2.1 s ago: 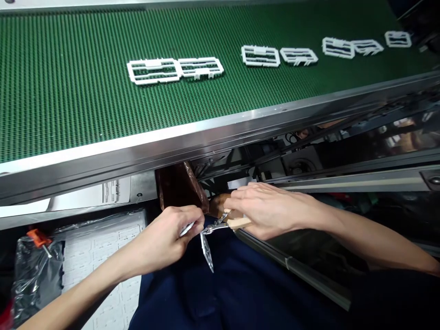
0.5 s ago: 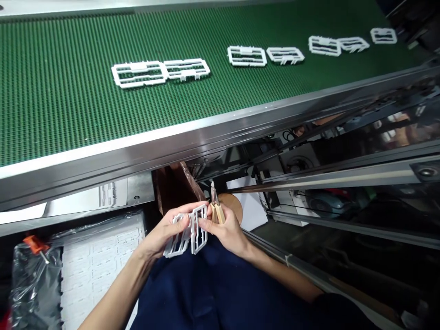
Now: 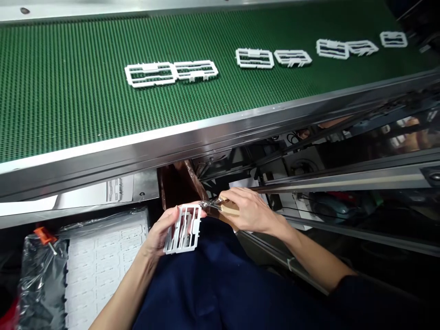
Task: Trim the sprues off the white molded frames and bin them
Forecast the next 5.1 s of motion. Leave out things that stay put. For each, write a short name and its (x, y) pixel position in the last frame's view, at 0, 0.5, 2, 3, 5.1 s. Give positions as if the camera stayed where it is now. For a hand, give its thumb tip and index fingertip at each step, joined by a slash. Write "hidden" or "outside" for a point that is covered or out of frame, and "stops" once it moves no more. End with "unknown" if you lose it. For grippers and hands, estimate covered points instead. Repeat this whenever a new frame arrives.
cutting pliers with beige handles: (221, 205) (220, 207) (218, 191) (187, 212) hidden
white molded plastic frame: (188, 228) (187, 232) (205, 196) (175, 209) hidden
white molded plastic frame: (173, 233) (170, 237) (172, 215) (169, 216) hidden
left hand: (181, 208)/(198, 203) (181, 214)/(199, 211) (172, 187)/(183, 187) (159, 187)/(176, 186) unknown
right hand: (224, 210)/(222, 203) (226, 208)/(225, 205) (220, 191)/(208, 202) (173, 223)/(183, 210) unknown

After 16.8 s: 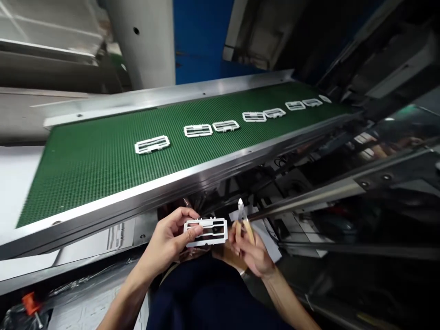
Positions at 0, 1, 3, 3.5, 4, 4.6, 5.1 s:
cutting pliers with beige handles: (243, 223) (253, 209) (406, 180) (403, 176) (290, 226) (245, 249) (241, 253)
white molded plastic frame: (206, 232) (226, 221) hidden hidden hidden (222, 268) (220, 275)
left hand: (203, 227)/(199, 219) (211, 224)/(211, 220) unknown
right hand: (237, 239)/(234, 229) (243, 222)/(245, 212) (437, 218)/outside (408, 206)/outside (306, 235)/(297, 221) (258, 252)/(248, 245) (258, 252)/(250, 249)

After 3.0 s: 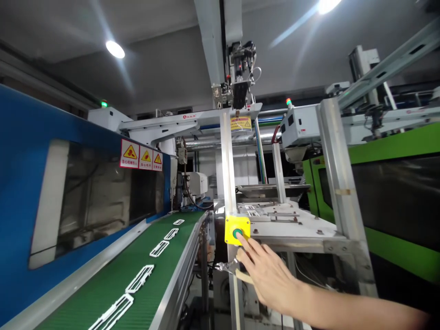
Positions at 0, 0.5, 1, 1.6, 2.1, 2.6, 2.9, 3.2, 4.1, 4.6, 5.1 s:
cutting pliers with beige handles: (235, 271) (233, 271) outside hidden hidden hidden outside outside hidden hidden hidden
right hand: (259, 280)/(238, 254) (251, 283)/(235, 253) outside unknown

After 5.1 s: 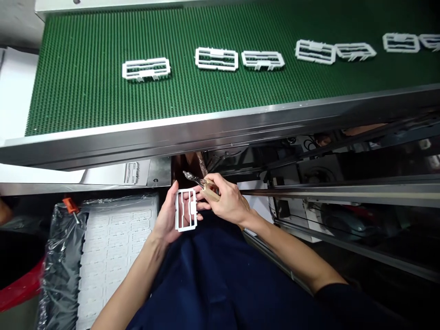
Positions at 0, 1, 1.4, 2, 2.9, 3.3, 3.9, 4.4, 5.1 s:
cutting pliers with beige handles: (203, 187) (215, 185) (222, 185) (200, 214) (232, 198) (240, 183) (238, 179) (237, 179) (233, 183)
white molded plastic frame: (186, 209) (196, 193) (198, 195) (145, 222) outside (193, 213) (198, 216) (198, 214) (180, 198)
white molded plastic frame: (146, 69) (146, 69) (146, 69) (146, 69) (137, 63) (211, 200) (211, 200) (210, 199) (213, 203)
left hand: (179, 184)/(204, 186) (185, 184)/(192, 185) (187, 186)/(192, 185) (159, 189)/(163, 185) (127, 1)/(111, 11) (213, 194)/(205, 192) (213, 195)/(207, 194) (213, 194)/(207, 193) (208, 187)/(205, 190)
right hand: (205, 194)/(204, 183) (203, 199)/(206, 192) (217, 189)/(213, 190) (195, 216)/(194, 207) (223, 203)/(224, 196) (227, 196)/(228, 190) (228, 192)/(228, 186) (226, 191)/(227, 185) (221, 198)/(225, 187)

